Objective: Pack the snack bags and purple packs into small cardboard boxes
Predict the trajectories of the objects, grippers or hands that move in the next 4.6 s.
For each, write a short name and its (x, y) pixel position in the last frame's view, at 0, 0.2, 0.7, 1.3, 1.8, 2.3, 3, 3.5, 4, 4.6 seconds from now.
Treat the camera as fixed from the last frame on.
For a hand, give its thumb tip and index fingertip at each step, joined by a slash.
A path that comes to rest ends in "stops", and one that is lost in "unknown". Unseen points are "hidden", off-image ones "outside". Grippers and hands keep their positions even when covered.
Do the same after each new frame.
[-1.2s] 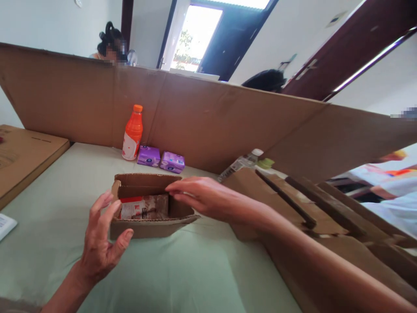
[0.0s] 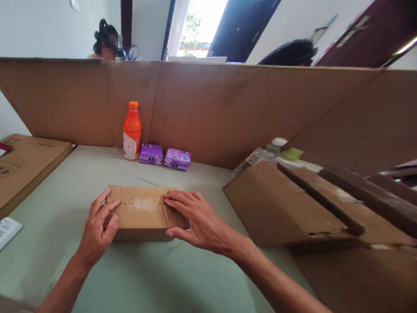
small taped cardboard box: (145, 213) (137, 214) (188, 231) (313, 298) (323, 286) outside stops
left hand: (113, 215)/(119, 204) (112, 212)/(119, 202) (157, 222)/(159, 200) (164, 263)/(172, 247) (150, 273)/(160, 262) (146, 282)/(157, 274) (145, 286)/(156, 278) (147, 287)/(157, 281) (157, 221)/(154, 204) outside/(224, 304)
right hand: (163, 232)/(161, 203) (159, 236)/(143, 195) (209, 274)/(201, 219) outside (337, 307)/(370, 292) outside/(197, 287) outside/(200, 296) outside/(199, 292) outside/(202, 302) outside

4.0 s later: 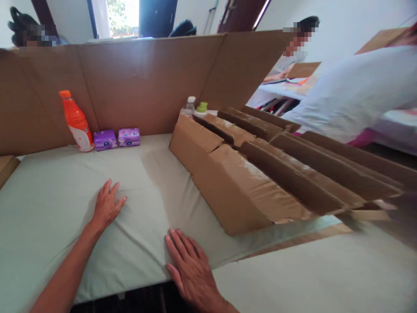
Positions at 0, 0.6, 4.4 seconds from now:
left hand: (122, 197)/(118, 185) (172, 257)/(179, 230) (246, 168)/(194, 131)
right hand: (172, 260)/(165, 238) (185, 277)/(177, 262) unknown

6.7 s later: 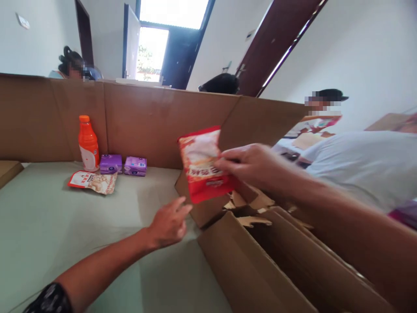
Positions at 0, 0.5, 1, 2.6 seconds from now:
red snack bag: (205, 164) (127, 180) stops
left hand: (180, 222)/(190, 208) (125, 235)/(132, 233) (249, 231)/(268, 232) (175, 227)/(170, 216)
right hand: (215, 163)/(218, 173) (164, 155)/(160, 153) (371, 254)/(344, 248) (197, 225)/(189, 220)

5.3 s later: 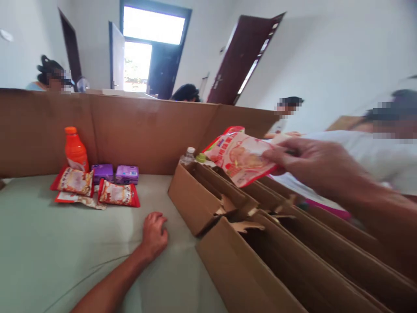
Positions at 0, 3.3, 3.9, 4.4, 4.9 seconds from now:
left hand: (169, 227)/(165, 220) (133, 218)/(136, 203) (108, 230)/(111, 225) (104, 226)/(107, 222) (116, 210)/(117, 205)

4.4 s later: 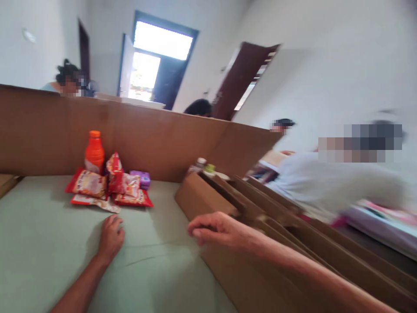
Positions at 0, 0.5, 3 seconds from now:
left hand: (119, 227)/(122, 223) (134, 212)/(133, 207) (159, 217)/(155, 212)
right hand: (190, 234)/(189, 239) outside/(407, 250) unknown

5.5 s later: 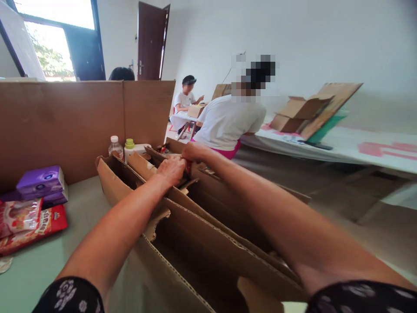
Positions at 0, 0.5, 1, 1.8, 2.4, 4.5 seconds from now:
left hand: (189, 173)/(187, 165) (132, 172)/(127, 156) outside outside outside unknown

